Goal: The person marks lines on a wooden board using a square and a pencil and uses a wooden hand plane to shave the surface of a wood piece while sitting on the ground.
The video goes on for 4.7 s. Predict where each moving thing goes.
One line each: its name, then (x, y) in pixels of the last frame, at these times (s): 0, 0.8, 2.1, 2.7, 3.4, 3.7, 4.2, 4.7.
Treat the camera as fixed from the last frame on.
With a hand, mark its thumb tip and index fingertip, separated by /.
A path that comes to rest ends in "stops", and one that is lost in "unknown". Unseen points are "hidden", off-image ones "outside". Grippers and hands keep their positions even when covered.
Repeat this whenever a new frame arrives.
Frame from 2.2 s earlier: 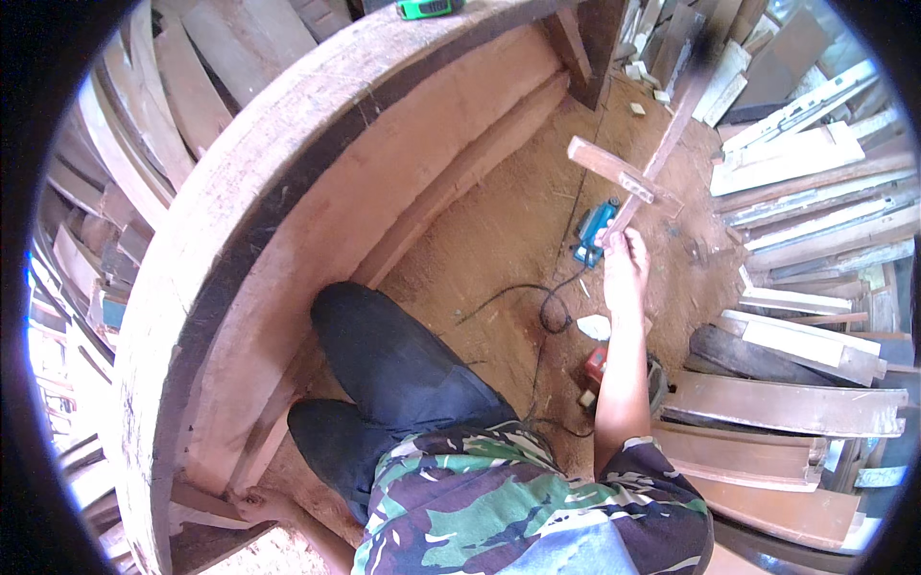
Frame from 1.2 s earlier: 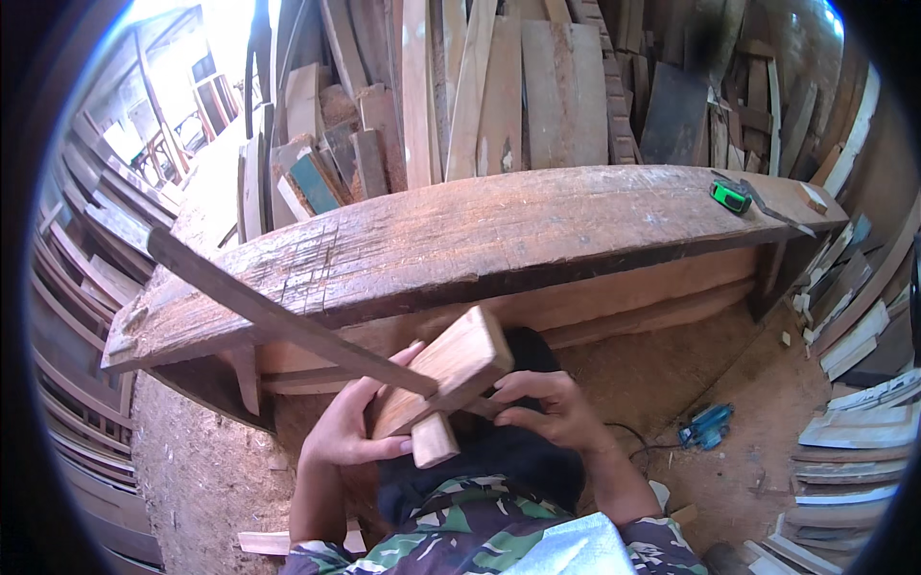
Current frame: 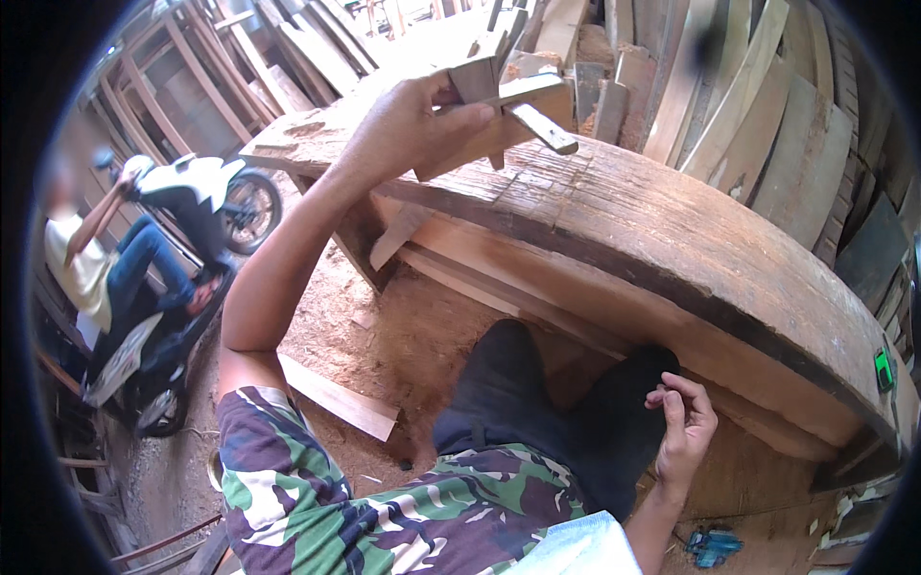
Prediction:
wooden marking gauge with long stem: (504, 122) (486, 127) (489, 209) (490, 226) (526, 244) (531, 245) (542, 249) (546, 254)
left hand: (486, 112)/(467, 98) (435, 117)/(445, 98) (406, 213)/(488, 210) (429, 227)/(499, 221) (463, 237)/(533, 247) (465, 244)/(537, 247) (466, 253)/(546, 262) (473, 256)/(549, 267)
right hand: (670, 391)/(666, 378) (668, 334)/(674, 311) (621, 252)/(608, 198) (596, 264)/(549, 200) (558, 262)/(552, 223) (566, 265)/(556, 226) (561, 265)/(574, 231) (564, 269)/(576, 236)

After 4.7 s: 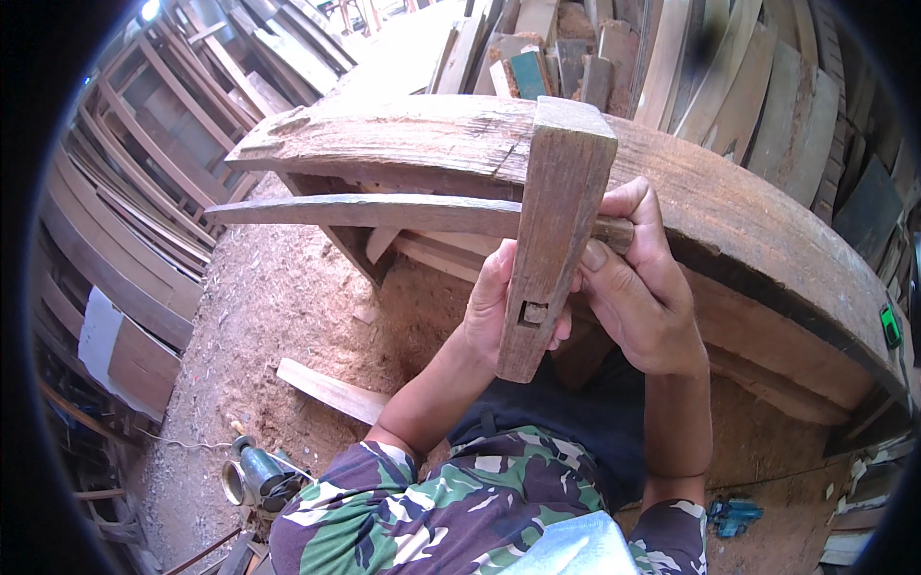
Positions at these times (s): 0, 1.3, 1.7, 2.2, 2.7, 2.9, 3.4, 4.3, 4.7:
wooden marking gauge with long stem: (557, 230) (578, 236) (573, 252) (517, 73) (562, 98) (573, 109) (580, 110) (580, 107) (654, 226)
left hand: (480, 239)/(558, 243) (507, 241)/(580, 247) (499, 250)/(567, 240) (455, 71)/(509, 86) (542, 110)/(583, 92) (550, 128)/(593, 108) (513, 242)/(554, 247) (349, 162)/(393, 118) (369, 197)/(414, 183)
right hand: (581, 244)/(589, 210) (587, 260)/(570, 165) (585, 260)/(555, 178) (638, 189)/(698, 105) (561, 148)/(574, 70) (563, 132)/(576, 81) (618, 117)/(614, 80) (620, 91)/(514, 85) (620, 142)/(538, 78)

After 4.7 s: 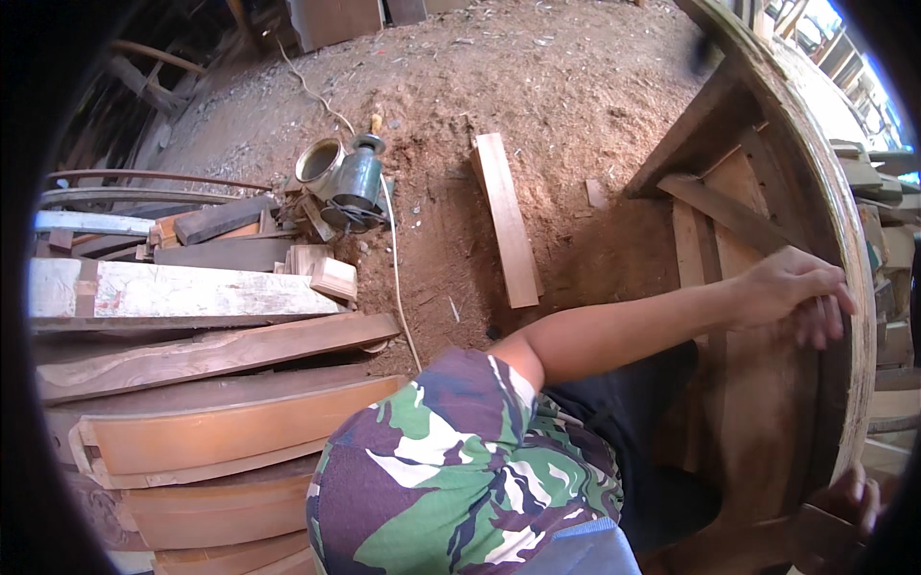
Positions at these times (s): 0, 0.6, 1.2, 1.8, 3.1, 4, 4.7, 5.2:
wooden marking gauge with long stem: (827, 532) hidden hidden hidden (867, 456) (905, 324) (812, 112) (806, 104)
short pale wooden plank: (507, 218) (504, 215) (502, 215) (565, 193) (835, 137) (848, 160) (830, 141) (815, 132)
left hand: (825, 267)/(834, 301) (527, 244)/(487, 218) (526, 249)/(485, 222) (566, 246)/(546, 205) (813, 180)/(774, 97) (829, 224)/(804, 164) (824, 213)/(803, 152) (837, 224)/(814, 158)

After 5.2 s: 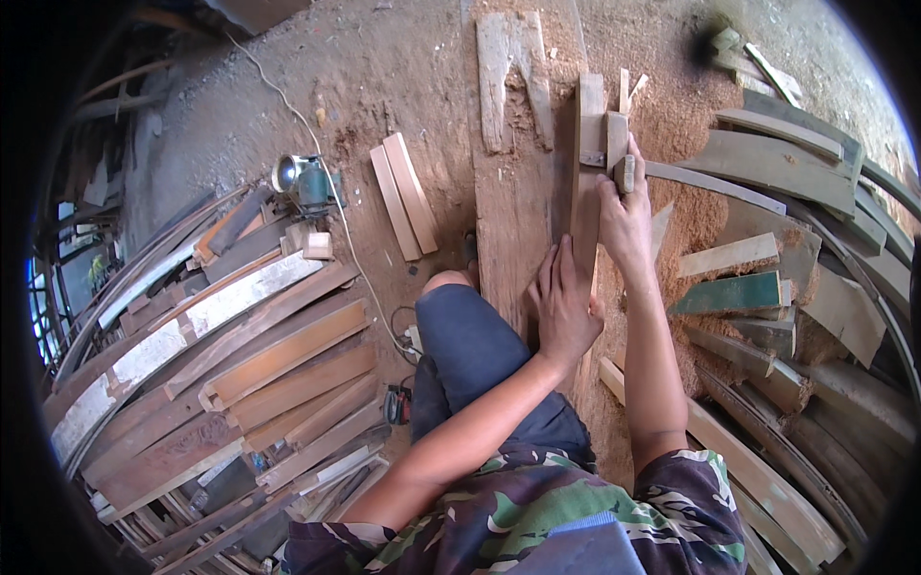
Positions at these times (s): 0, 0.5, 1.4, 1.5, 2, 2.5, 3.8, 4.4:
wooden marking gauge with long stem: (616, 155) (618, 166) (619, 124) (621, 103) (777, 169) (594, 211) (616, 209) (615, 209)
short pale wooden plank: (586, 208) (585, 206) (585, 206) (589, 207) (586, 215) (580, 239) (586, 230) (584, 232)
right hand: (602, 174)/(633, 134) (603, 171)/(627, 136) (604, 139)/(630, 112) (609, 117)/(626, 100) (810, 174)/(774, 98) (657, 181)/(546, 146) (601, 225)/(629, 187) (603, 221)/(627, 188)

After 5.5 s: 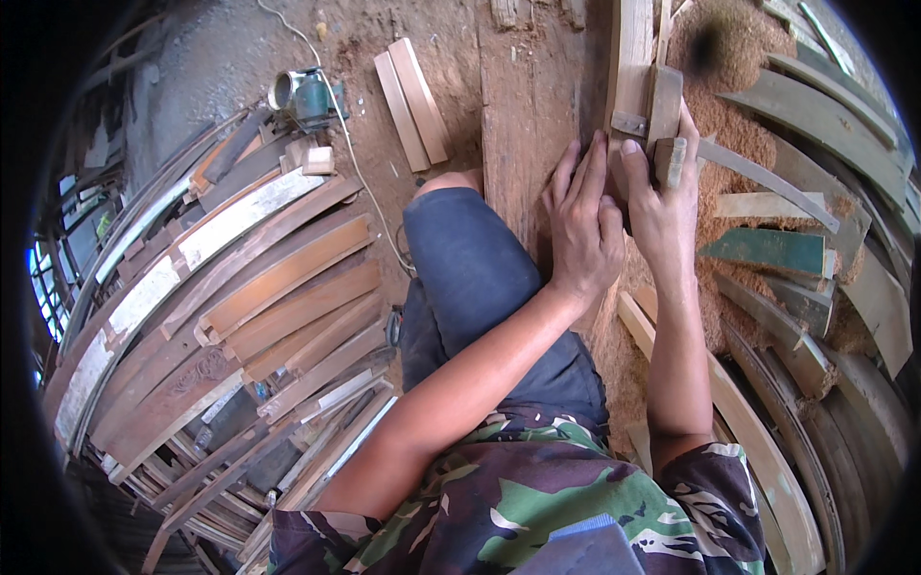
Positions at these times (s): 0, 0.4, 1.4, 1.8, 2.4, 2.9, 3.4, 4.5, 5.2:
wooden marking gauge with long stem: (663, 122) (892, 178) hidden (712, 199) (668, 166) (667, 156) (667, 165) (725, 194) (686, 211)
short pale wooden plank: (622, 137) (614, 152) (595, 171) (617, 190) (630, 166) (628, 162) (631, 165) (630, 190) (630, 166)
left hand: (609, 203)/(596, 140) (633, 195)/(598, 133) (640, 193)/(591, 129) (616, 280)/(598, 204) (619, 293)/(593, 194) (614, 294)/(590, 196) (615, 294)/(592, 196) stops

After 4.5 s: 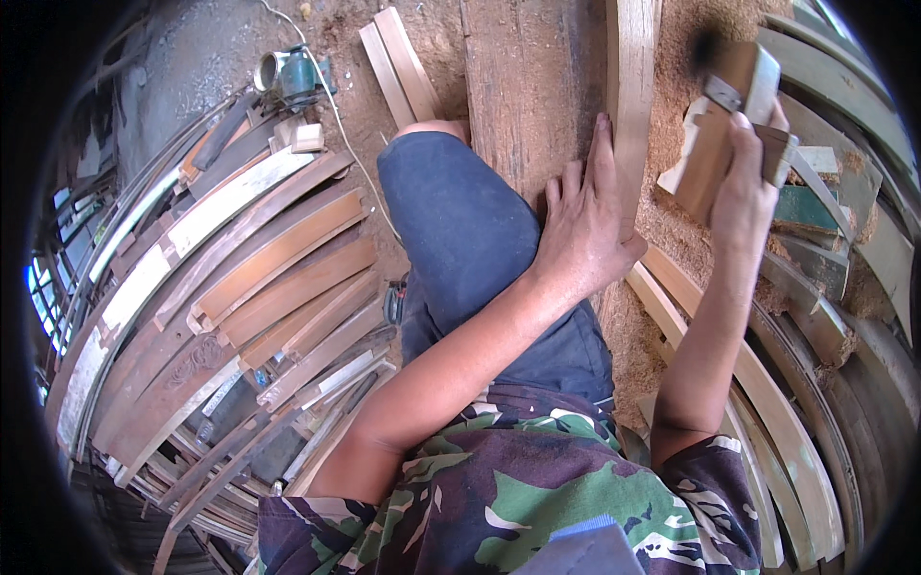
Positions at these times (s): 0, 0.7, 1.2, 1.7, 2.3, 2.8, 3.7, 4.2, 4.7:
wooden marking gauge with long stem: (737, 118) (694, 152) (695, 147) (691, 142) (676, 136) (738, 127) (710, 112) (422, 282) (259, 271)
short pale wooden plank: (632, 89) (628, 70) (630, 75) (626, 85) (625, 91) (628, 73) (539, 145) (539, 145) (609, 50)
left hand: (624, 233)/(592, 125) (625, 240)/(596, 128) (620, 240)/(597, 130) (625, 234)/(595, 125) (623, 237)/(592, 128) (632, 221)/(589, 117) (578, 142)/(566, 86) (402, 308)/(374, 258) (283, 289)/(240, 279)
right hand: (736, 112)/(752, 88) (688, 161)/(708, 140) (688, 159)/(709, 137) (683, 153)/(709, 129) (659, 161)/(686, 112) (715, 161)/(762, 159) (689, 176)/(710, 148) (545, 280)/(498, 162) (605, 152)/(658, 59)

